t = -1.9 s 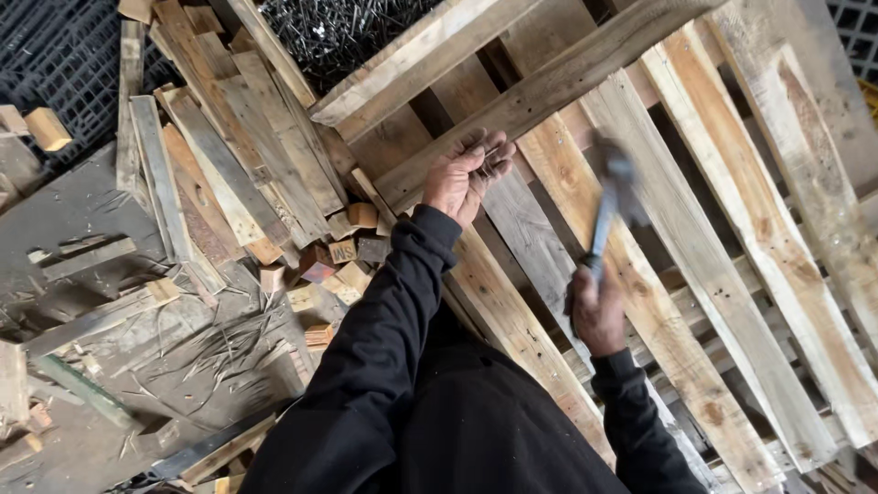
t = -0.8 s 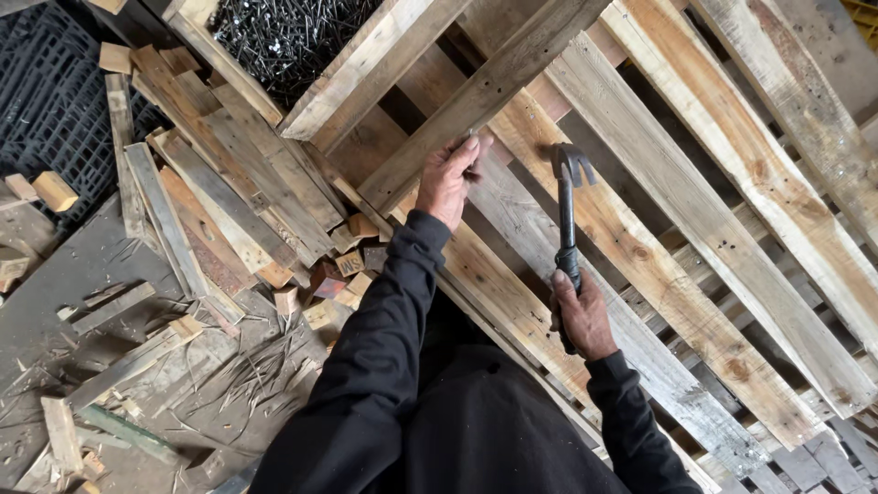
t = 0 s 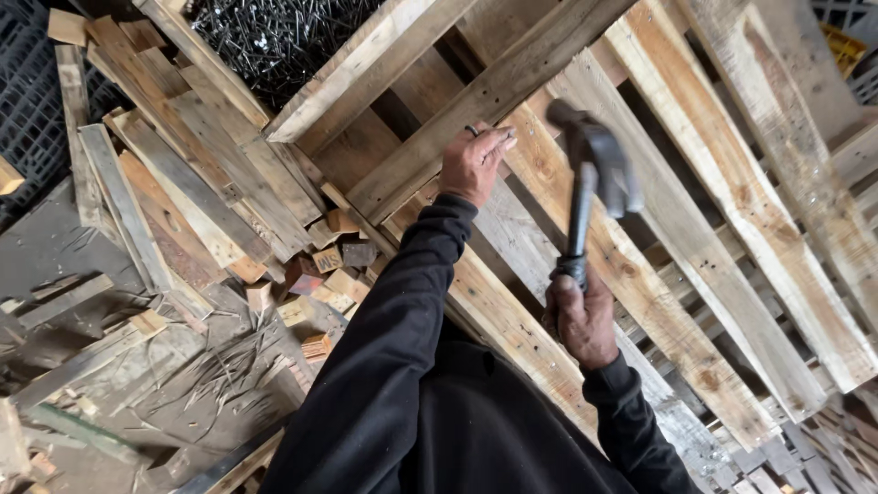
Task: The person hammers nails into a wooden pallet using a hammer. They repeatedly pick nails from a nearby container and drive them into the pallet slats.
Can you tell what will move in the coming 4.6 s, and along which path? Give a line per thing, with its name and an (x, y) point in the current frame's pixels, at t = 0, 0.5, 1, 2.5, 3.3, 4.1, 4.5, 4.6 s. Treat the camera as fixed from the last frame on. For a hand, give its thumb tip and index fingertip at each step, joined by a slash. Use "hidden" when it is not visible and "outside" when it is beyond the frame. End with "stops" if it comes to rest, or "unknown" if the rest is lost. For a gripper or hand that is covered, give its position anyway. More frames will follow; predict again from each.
claw hammer with black grip: (580, 222) (701, 228) hidden (605, 185) (547, 79) (386, 53) (684, 166) (642, 192)
left hand: (507, 141)/(507, 127) (440, 111)/(429, 89) (446, 116)/(427, 98) (504, 105)/(485, 148) (491, 109)/(492, 151) (496, 129)/(467, 153) (494, 120)/(466, 150) (488, 116)/(460, 115)
right hand: (562, 275)/(552, 278) (599, 260)/(580, 261) (809, 344)/(750, 286) (642, 221)/(631, 189) (537, 61)/(542, 58) (379, 63)/(373, 67) (826, 150)/(784, 150) (790, 218)/(748, 211)

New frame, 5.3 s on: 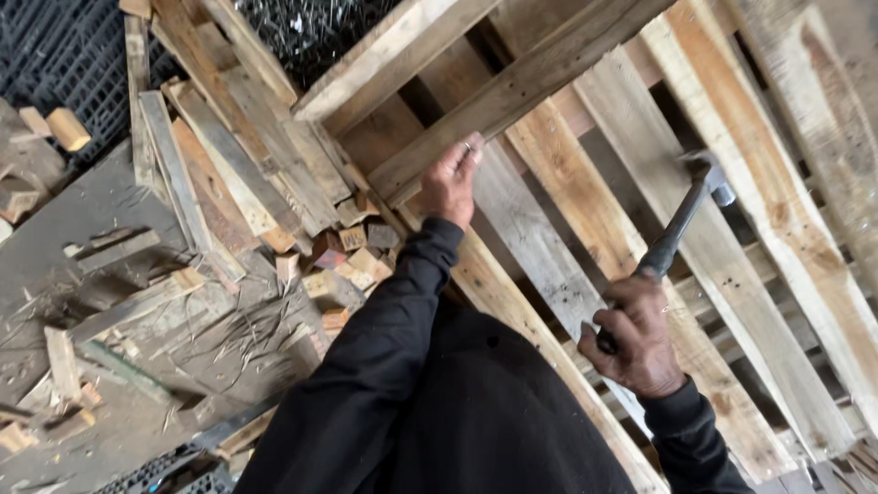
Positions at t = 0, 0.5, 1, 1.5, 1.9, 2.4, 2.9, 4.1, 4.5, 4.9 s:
claw hammer with black grip: (668, 240) (682, 260) (600, 258) (567, 208) (735, 298) hidden hidden (578, 187) (595, 161) (596, 160)
handful of nails: (468, 147) (492, 141) (517, 135) (524, 134) hidden hidden hidden hidden hidden hidden
left hand: (479, 151)/(479, 134) (471, 158)/(462, 157) (534, 136)/(533, 128) (542, 138)/(542, 129) (499, 110)/(494, 92) (491, 112)/(485, 121) (486, 114)/(482, 124) outside outside outside
right hand: (584, 322)/(597, 319) (631, 309)/(654, 306) (565, 315)/(574, 303) (580, 273)/(572, 278) (692, 314)/(663, 281) outside/(851, 308) outside (588, 258)/(583, 275) (603, 244)/(631, 250) (601, 242)/(630, 252)

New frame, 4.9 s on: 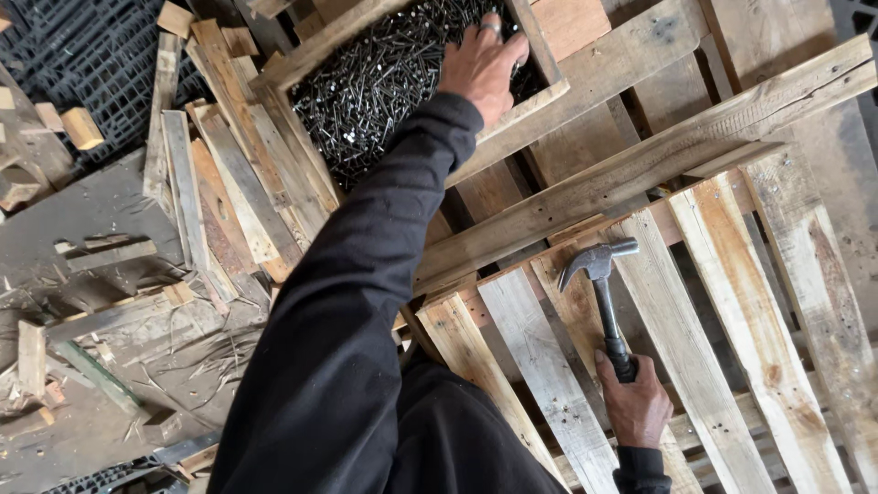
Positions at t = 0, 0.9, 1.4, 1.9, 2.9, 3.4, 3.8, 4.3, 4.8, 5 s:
claw hammer with black grip: (608, 314) (608, 314) (607, 306) (613, 308) (532, 262) stops
handful of nails: hidden (463, 70) (382, 79) (376, 93) (338, 122) (351, 131) (365, 119) (374, 94) (402, 159) (432, 240)
left hand: (493, 87)/(512, 56) (462, 72)/(472, 65) (379, 59)/(386, 64) (357, 62)/(378, 72) (315, 86)/(332, 88) (330, 106)/(347, 102) (346, 95)/(361, 81) (328, 63)/(366, 70) (364, 105)/(373, 152) (417, 193)/(421, 236)
right hand: (599, 359)/(624, 370) (596, 356)/(621, 367) (602, 347)/(628, 362) (608, 344)/(633, 357) (514, 255)/(513, 251) (392, 108)/(411, 105) (421, 95)/(427, 100) (398, 97)/(392, 84) (431, 158)/(418, 144) (468, 253)/(467, 241)

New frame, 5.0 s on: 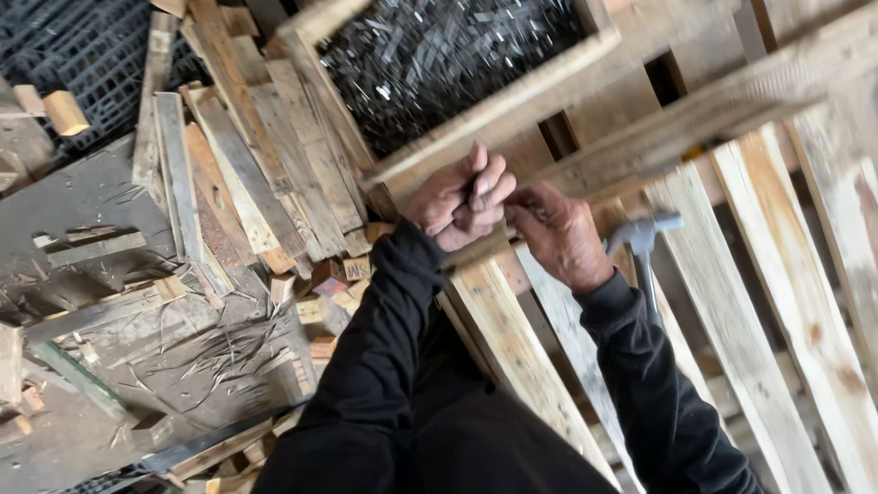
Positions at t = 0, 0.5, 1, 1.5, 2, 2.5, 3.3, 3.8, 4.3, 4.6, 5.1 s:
claw hammer with black grip: (645, 279) (645, 279) (637, 264) (578, 348) (586, 344) (593, 339) (691, 341) (648, 334) (597, 354) outside (818, 435)
handful of nails: (487, 192) (576, 391) (511, 280) (527, 227) (529, 230) (537, 231) (523, 229) (499, 235) (496, 237) (499, 226) (489, 214)
left hand: (473, 143)/(476, 189) (581, 375)/(584, 374) (528, 279)/(527, 276) (548, 220)/(544, 218) (550, 226)/(548, 223) (554, 234)/(555, 230) (542, 232)/(544, 222) (522, 240)/(513, 237) (517, 240)/(510, 236) (519, 231)/(513, 228) (496, 209)/(492, 204)
right hand: (514, 213)/(511, 202) (587, 387)/(586, 383) (632, 339)/(677, 321) (582, 401)/(580, 396) (587, 397)/(581, 395) (590, 395)/(582, 388) (652, 424)/(636, 400) (630, 397)/(604, 398) (594, 402)/(583, 410) outside outside

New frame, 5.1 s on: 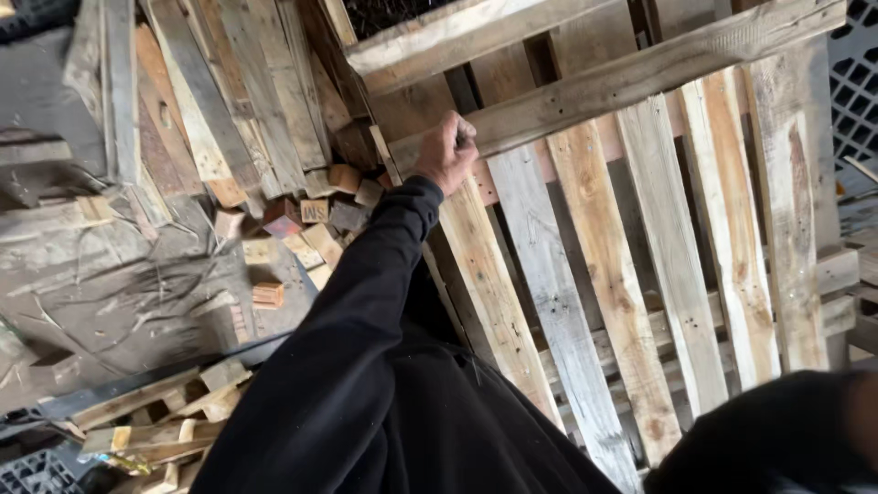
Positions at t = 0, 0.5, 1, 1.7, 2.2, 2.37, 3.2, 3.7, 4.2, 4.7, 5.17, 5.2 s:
claw hammer with black grip: (739, 319) (687, 294) (649, 275) (552, 276) (561, 275) (615, 277) (599, 241) (652, 220) (577, 239) (568, 258) (517, 302) (518, 300)
handful of nails: (464, 136) (459, 134) (453, 132) (451, 195) (484, 167) (488, 170) (441, 128) (431, 158) (421, 190) (411, 223) (428, 225) (430, 225)
left hand: (471, 131)/(468, 125) (465, 116)/(469, 103) (445, 107)/(449, 114) (449, 175)/(461, 188) (499, 167)/(500, 162) (501, 172)/(503, 164) (448, 99)/(436, 100) (418, 100)/(417, 82) (432, 97)/(422, 81) (401, 201)/(409, 199) (431, 204)/(430, 209) (432, 203)/(431, 209)
right hand: (831, 375)/(818, 352) (859, 362)/(837, 324) (597, 330)/(586, 319) (541, 318)/(533, 323) (550, 316)/(540, 326) (574, 340)/(560, 323) (589, 307)/(577, 318) (633, 286)/(604, 303) (563, 308)/(554, 314) (547, 319)/(543, 325) (510, 341)/(512, 350) (511, 343)/(514, 353)

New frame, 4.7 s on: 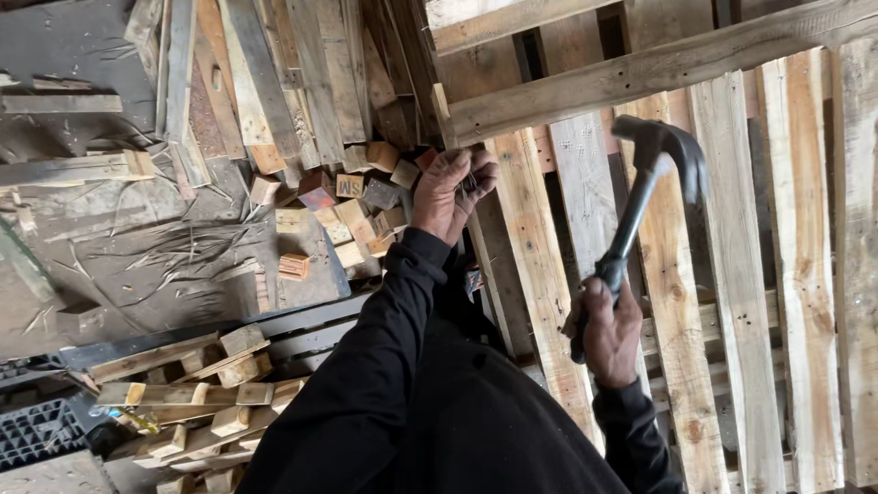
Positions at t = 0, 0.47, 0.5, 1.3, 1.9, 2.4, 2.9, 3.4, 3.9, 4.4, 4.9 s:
claw hammer with black grip: (626, 231) (561, 279) (562, 277) (572, 272) (626, 229) (741, 200) outside outside outside (666, 181) (589, 236)
handful of nails: (468, 182) (483, 189) (484, 189) (499, 157) (501, 158) hidden hidden hidden hidden hidden (482, 180)
left hand: (461, 158)/(469, 159) (488, 166)/(486, 173) (489, 166)/(487, 173) (516, 154)/(514, 147) (520, 163)/(519, 153) (467, 166)/(472, 172) (464, 160)/(481, 176) (466, 165)/(478, 175) (466, 165)/(482, 177) (466, 166)/(477, 176) (476, 160)/(485, 161)
right hand: (599, 289)/(591, 299) (552, 316)/(551, 328) (553, 317)/(552, 331) (560, 302)/(556, 312) (605, 294)/(592, 289) (679, 266)/(646, 277) (810, 252)/(782, 227) (835, 257)/(827, 237) (776, 239)/(770, 226) (641, 261)/(632, 269) (581, 298)/(576, 293)

